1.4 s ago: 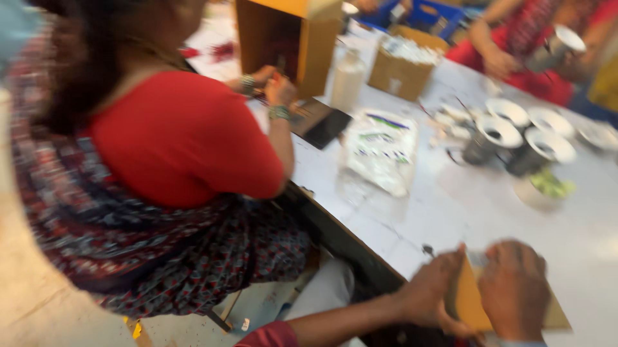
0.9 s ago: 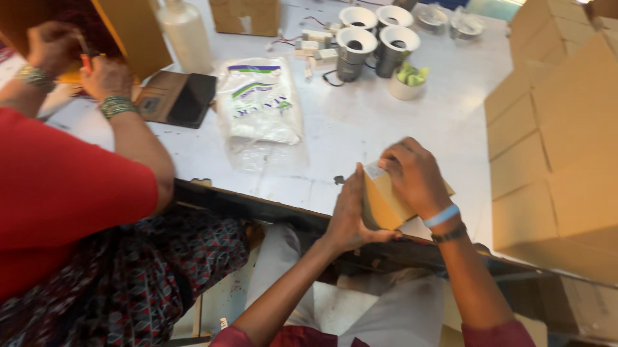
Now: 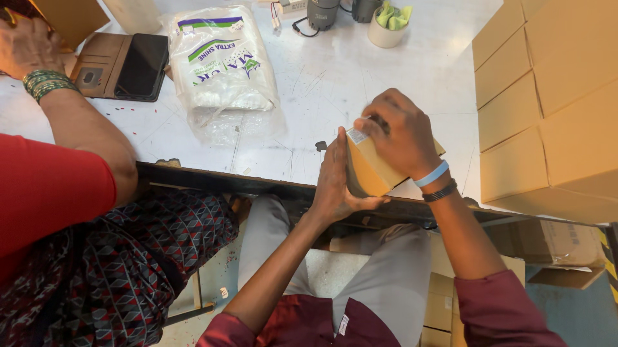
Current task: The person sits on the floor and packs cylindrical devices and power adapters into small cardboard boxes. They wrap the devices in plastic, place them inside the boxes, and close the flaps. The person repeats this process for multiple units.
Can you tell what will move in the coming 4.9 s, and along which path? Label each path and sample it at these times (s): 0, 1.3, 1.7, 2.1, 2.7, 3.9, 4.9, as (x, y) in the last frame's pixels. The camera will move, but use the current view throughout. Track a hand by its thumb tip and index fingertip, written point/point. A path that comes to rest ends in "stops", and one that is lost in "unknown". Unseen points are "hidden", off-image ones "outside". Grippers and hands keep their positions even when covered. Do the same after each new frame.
small cardboard box: (384, 162) (397, 139) (391, 142) (395, 135) (435, 139) (444, 155) (436, 113)
small white sticker label: (356, 135) (364, 223) hidden hidden hidden hidden hidden
left hand: (387, 203)/(336, 127) (362, 171)/(336, 112) (363, 176)/(340, 113) (361, 186)/(346, 116) (411, 176)/(444, 135) (365, 96)/(370, 70) (362, 107)/(343, 83)
right hand: (363, 118)/(372, 114) (376, 216)/(373, 216) (371, 223)/(366, 220) (414, 185)/(445, 155) (379, 188)/(403, 140) (375, 193)/(416, 133) (454, 144)/(458, 128)

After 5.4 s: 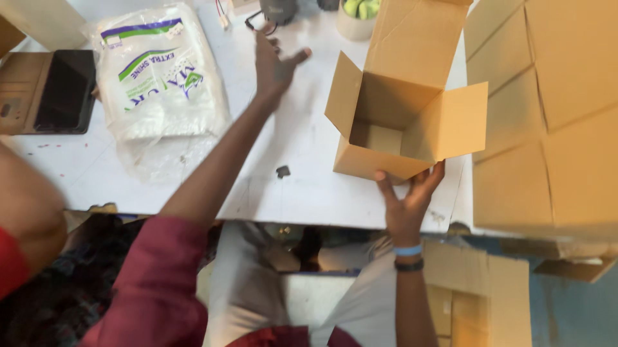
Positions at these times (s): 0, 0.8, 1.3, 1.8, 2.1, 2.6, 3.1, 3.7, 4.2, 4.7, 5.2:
small cardboard box: (396, 120) (386, 159) (331, 207) stops
white-rimmed cylindrical downlight: (280, 10) (304, 134) (289, 186) stops
white and grey power adapter with wires: (238, 5) (245, 75) (197, 176) stops
clear plastic bag: hidden hidden hidden (147, 136) (141, 184) (297, 296) (326, 304) (250, 290) (296, 305) (314, 264) (317, 284)
left hand: (307, 50)/(267, 24) (322, 169)/(292, 122) (182, 172)/(190, 155) (156, 117)/(155, 117) (154, 166)/(161, 178) (247, 268)/(218, 240) (275, 266)/(266, 280) (243, 275)/(222, 291) (273, 287)/(269, 279) (269, 273)/(262, 263) (276, 336)/(273, 304)
right hand: (378, 176)/(435, 150) (383, 177)/(434, 155) (386, 198)/(397, 191) (383, 199)/(391, 191) (389, 206)/(393, 197) (349, 267)/(352, 246) (375, 272)/(385, 247) (336, 292)/(333, 287) (321, 293)/(318, 289) (356, 272)/(364, 258) (357, 269)/(360, 256)

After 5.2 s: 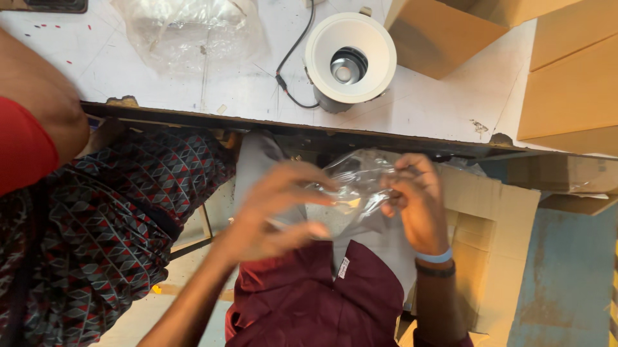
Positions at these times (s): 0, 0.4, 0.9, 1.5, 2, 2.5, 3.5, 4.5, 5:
white-rimmed cylindrical downlight: (349, 63) (349, 63) (349, 63) (349, 63) (349, 63) (349, 63) (332, 96) (305, 160) (464, 161)
clear plastic bag: (352, 193) (365, 194) (346, 215) (339, 216) (357, 123) (353, 110) (345, 101) (306, 136) (423, 139)
left hand: (324, 221)/(326, 189) (344, 223)/(344, 200) (334, 195)/(336, 185) (306, 192)/(307, 202) (315, 57)/(309, 51) (317, 17)/(322, 33) (326, 116)/(301, 77) (297, 51)/(302, 49) outside
right hand: (396, 180)/(400, 167) (412, 173)/(413, 163) (387, 208)/(384, 181) (382, 202)/(360, 203) (409, 60)/(407, 58) (396, 37)/(389, 34) (364, 77)/(380, 55) (402, 106)/(383, 93) (394, 165)/(426, 49)

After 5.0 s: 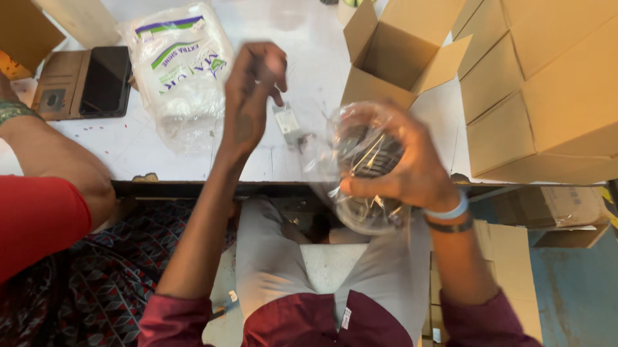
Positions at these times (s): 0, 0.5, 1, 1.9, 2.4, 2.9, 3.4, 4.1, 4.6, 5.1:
small cardboard box: (394, 63) (394, 63) (394, 63) (394, 63) (394, 63) (394, 63) (394, 63) (394, 63) (394, 63) (344, 130)
white-rimmed cylindrical downlight: (372, 173) (423, 1) (380, 91) (337, 149) (336, 138) (330, 137) (332, 136) (339, 136) (347, 125) (347, 125)
white and grey power adapter with wires: (288, 124) (308, 133) (311, 127) (390, 118) (354, 110) (362, 132) stops
clear plastic bag: (359, 169) outside (381, 72) (334, 147) (330, 127) (325, 129) (329, 130) (338, 131) (341, 117) (341, 117)
left hand: (286, 85)/(290, 65) (323, 135)/(311, 131) (337, 101)/(323, 101) (357, 97)/(356, 85) (336, 124)/(328, 116) (331, 129)/(322, 101) (329, 132)/(330, 93) (341, 123)/(322, 103) (278, 92)/(269, 69) (348, 128)/(328, 80)
right hand: (344, 189)/(348, 115) (379, 13)/outside (365, 72)/(392, 52) (366, 119)/(410, 65) (348, 117)/(359, 100) (362, 142)/(362, 129) (358, 91)/(354, 76) (379, 105)/(364, 92) (389, 133)/(390, 124) (373, 140)/(362, 120)

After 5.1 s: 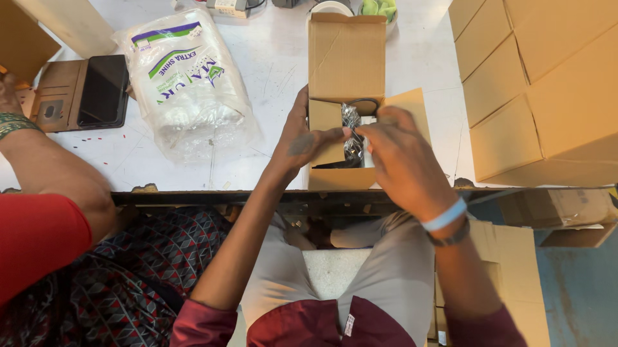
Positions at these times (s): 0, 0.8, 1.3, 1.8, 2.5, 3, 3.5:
small cardboard box: (346, 140) (347, 139) (355, 140) (349, 132) (369, 140) (417, 2) outside
left hand: (349, 134)/(328, 86) (349, 134)/(325, 88) (341, 168)/(339, 150) (344, 175)/(334, 161) (315, 146)/(325, 104) (310, 134)/(311, 124) (312, 133)/(312, 130)
right hand: (374, 147)/(363, 127) (351, 160)/(371, 126) (395, 143)/(402, 131) (378, 157)/(387, 144) (364, 177)/(391, 150) (402, 43)/(445, 16) outside

